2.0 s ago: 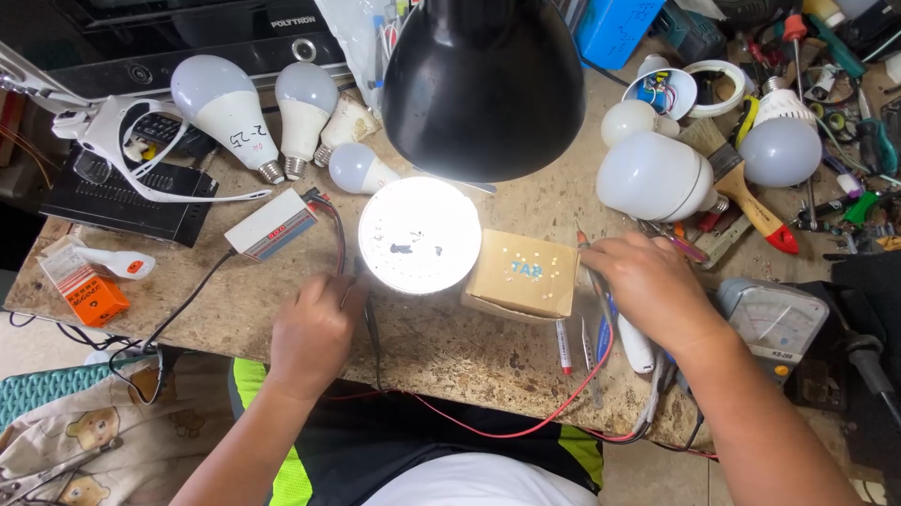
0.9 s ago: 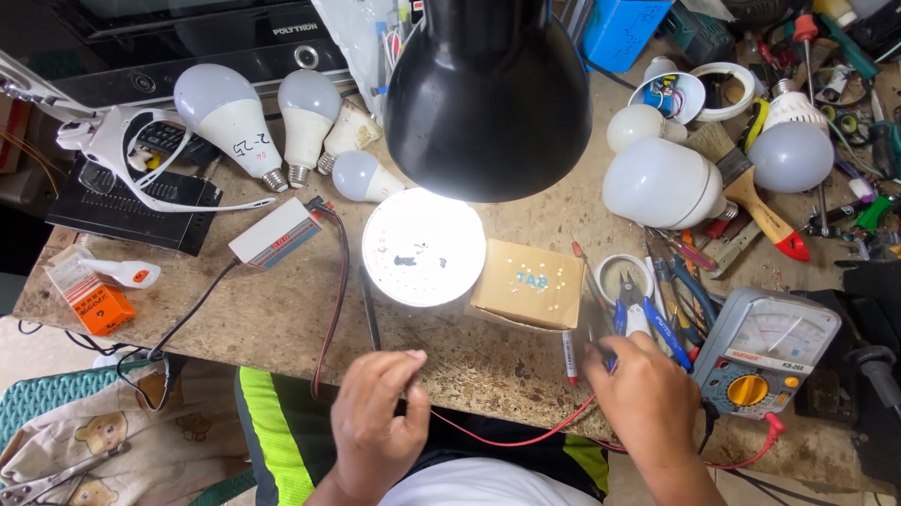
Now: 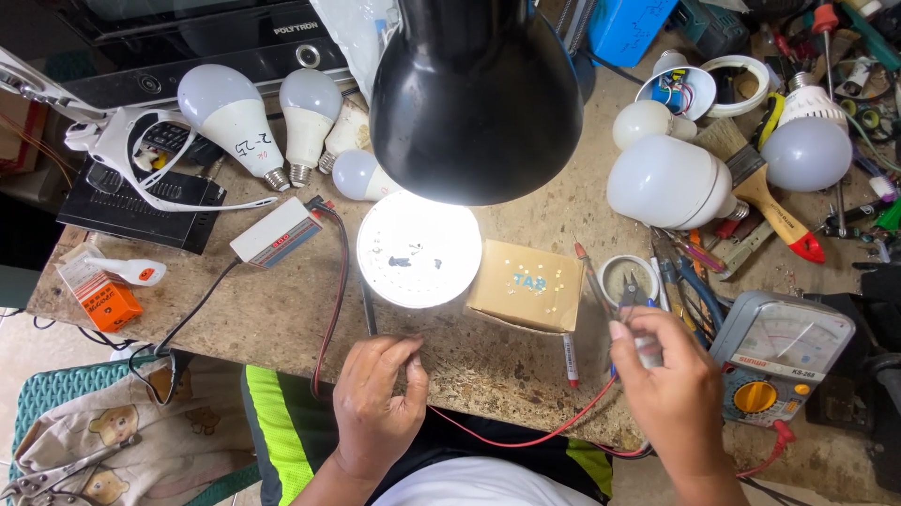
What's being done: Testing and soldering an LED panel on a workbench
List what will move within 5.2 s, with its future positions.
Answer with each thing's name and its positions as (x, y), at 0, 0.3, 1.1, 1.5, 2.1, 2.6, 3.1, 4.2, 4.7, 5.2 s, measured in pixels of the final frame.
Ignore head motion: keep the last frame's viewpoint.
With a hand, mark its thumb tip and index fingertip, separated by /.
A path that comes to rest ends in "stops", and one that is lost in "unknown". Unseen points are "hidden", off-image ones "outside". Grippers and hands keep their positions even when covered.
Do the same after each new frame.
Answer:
red multimeter probe: (597, 282) (597, 282) (597, 282) (600, 285) (601, 276) (679, 308) (667, 311) (610, 327) stops
black multimeter probe: (369, 309) (369, 309) (373, 311) (376, 328) (381, 410) (461, 369) (463, 353) (458, 344) (451, 347) (444, 349)
metal tweezers: (642, 344) (665, 315) (599, 352) (548, 377) stops
left hand: (409, 356)/(419, 345) (414, 356)/(423, 345) (369, 350)/(391, 317) (340, 328)/(384, 305) (386, 439)/(378, 437) (478, 355)/(477, 334) (483, 343)/(482, 323) stops
right hand: (616, 337)/(624, 326) (646, 324)/(661, 300) (591, 372)/(596, 358) (610, 301)/(599, 279) (595, 279)/(607, 268) (689, 320)/(696, 281) (629, 299)/(631, 274) (561, 307)/(557, 296) stops

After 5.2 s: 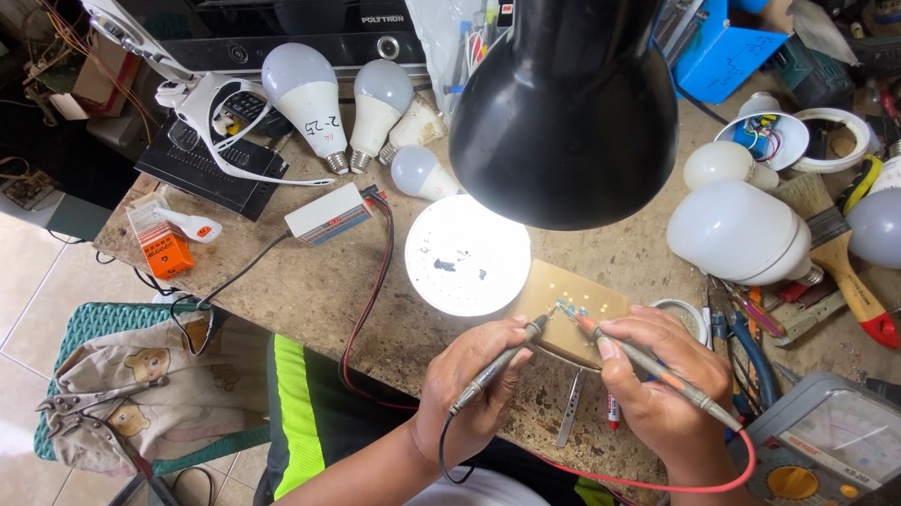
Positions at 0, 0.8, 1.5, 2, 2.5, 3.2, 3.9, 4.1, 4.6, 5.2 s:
red multimeter probe: (660, 372) (676, 355) hidden hidden hidden hidden hidden hidden hidden hidden
black multimeter probe: (497, 365) (423, 405) (406, 317) stops
metal tweezers: (570, 409) (570, 409) (608, 393) (729, 354) (622, 311) (601, 302) (594, 301) (596, 298) (473, 267) (451, 250)
left hand: (519, 358)/(523, 335) (453, 393)/(446, 373) (394, 341)/(416, 304) (387, 347)/(422, 308) (415, 340)/(420, 330) (407, 340)/(413, 327) (503, 400)/(505, 377) (534, 400)/(535, 383) (542, 381)/(545, 368) (458, 347)/(348, 255)
right hand: (608, 341)/(607, 329) (659, 330)/(658, 310) (586, 394)/(605, 388) (739, 376)/(724, 333) (641, 322)/(622, 301) (612, 316)/(593, 292) (613, 315)/(593, 296) (618, 310)/(599, 293) (502, 280)/(495, 266) (479, 265)/(473, 251)

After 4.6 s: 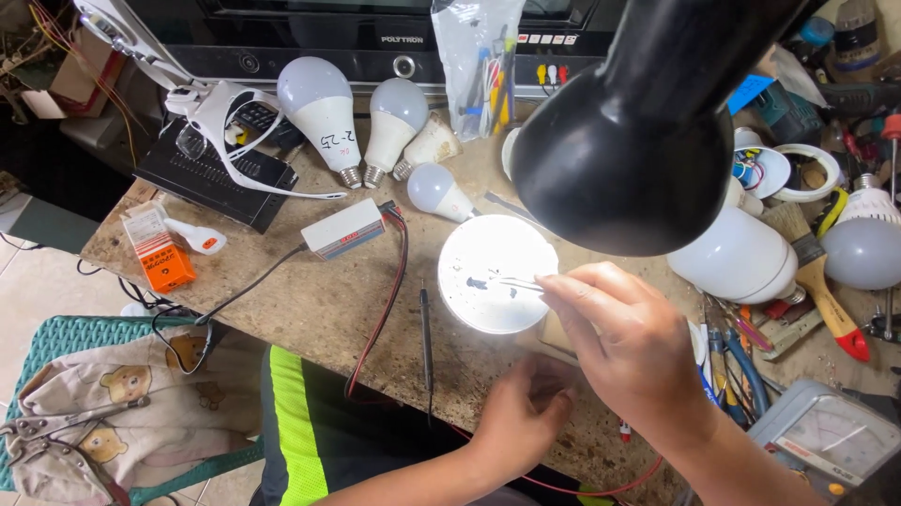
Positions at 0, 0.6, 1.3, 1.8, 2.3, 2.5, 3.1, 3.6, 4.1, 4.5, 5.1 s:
metal tweezers: (532, 285) (501, 265) (476, 261) (473, 266) (466, 283) (458, 283) (452, 278) (453, 279) (466, 274) (460, 278) (460, 278)
round white LED panel: (497, 274) (497, 274) (500, 279) (498, 283) (496, 302) stops
left hand: (568, 394)/(569, 381) (500, 362)/(399, 271) (508, 346)/(441, 244) (499, 352)/(447, 236) (490, 384)/(444, 250) (437, 334)/(426, 256) (441, 288)/(441, 276) stops
right hand: (554, 298)/(545, 284) (529, 283)/(521, 269) (511, 278)/(504, 265) (515, 288)/(506, 277) (507, 309)/(497, 293) (504, 308)/(491, 290) (500, 304)/(487, 287) (498, 304)/(486, 287) (509, 301)/(502, 287) (504, 301)/(492, 285) (505, 299)/(491, 285)

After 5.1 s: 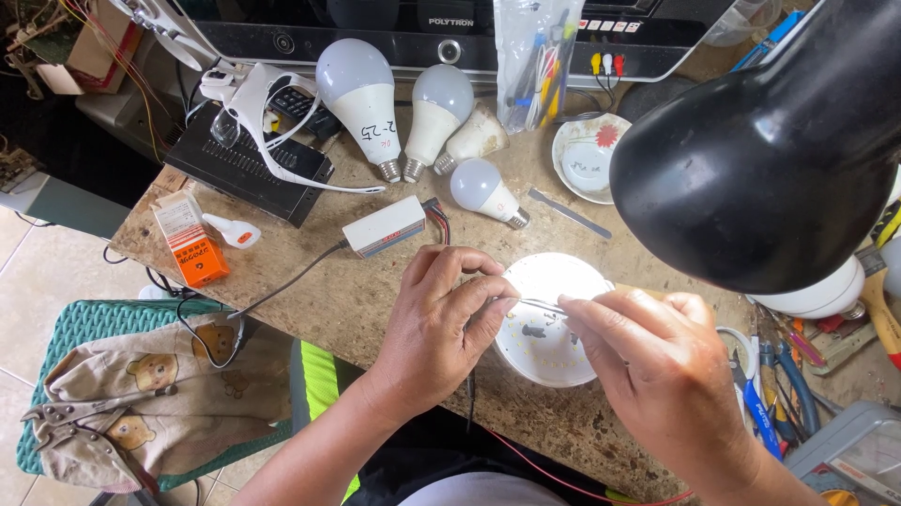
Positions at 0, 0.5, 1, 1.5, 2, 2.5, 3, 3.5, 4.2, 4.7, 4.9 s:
metal tweezers: (549, 306) (546, 309) (540, 309) (532, 318) (530, 319) (542, 324) (784, 364) (709, 324) (814, 325) (613, 355) (619, 348)
small cardboard box marked TAB: (664, 309) (664, 309) (664, 309) (664, 309) (664, 309) (664, 309) (664, 309) (715, 351) (690, 287) stops
left hand: (512, 299)/(512, 290) (509, 298)/(512, 289) (500, 292)/(505, 282) (494, 299)/(501, 287) (494, 298)/(500, 291) (493, 299)/(502, 285) (504, 410)/(460, 359) (513, 403)/(457, 349) (540, 393)/(480, 324) (573, 384)/(493, 283) (555, 365)/(494, 276)
right hand: (581, 322)/(564, 306) (580, 323)/(559, 309) (580, 324)/(559, 310) (577, 341)/(548, 319) (579, 346)/(546, 318) (563, 344)/(553, 327) (700, 381)/(788, 401) (673, 377)/(706, 352) (733, 340)/(818, 351) (614, 369)/(621, 347) (615, 364)/(630, 337)

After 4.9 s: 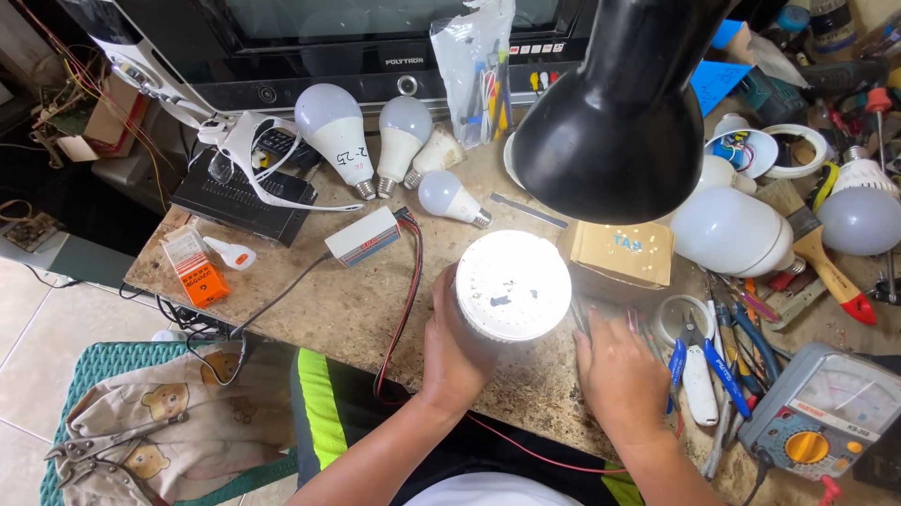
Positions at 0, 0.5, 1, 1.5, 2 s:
metal tweezers: (580, 320) (586, 337) (592, 353) (598, 371) (598, 371)
round white LED panel: (512, 287) (547, 301) (565, 307) stops
white magnifier glasses: (251, 149) (251, 149) (251, 149) (247, 144) (200, 91)
left hand: (515, 334)/(454, 262) (521, 349)/(483, 271) (501, 366)/(486, 293) (252, 214)/(276, 186) (206, 172)/(229, 163)
right hand: (576, 333)/(587, 308) (592, 356)/(612, 325) (618, 379)/(638, 348) unknown

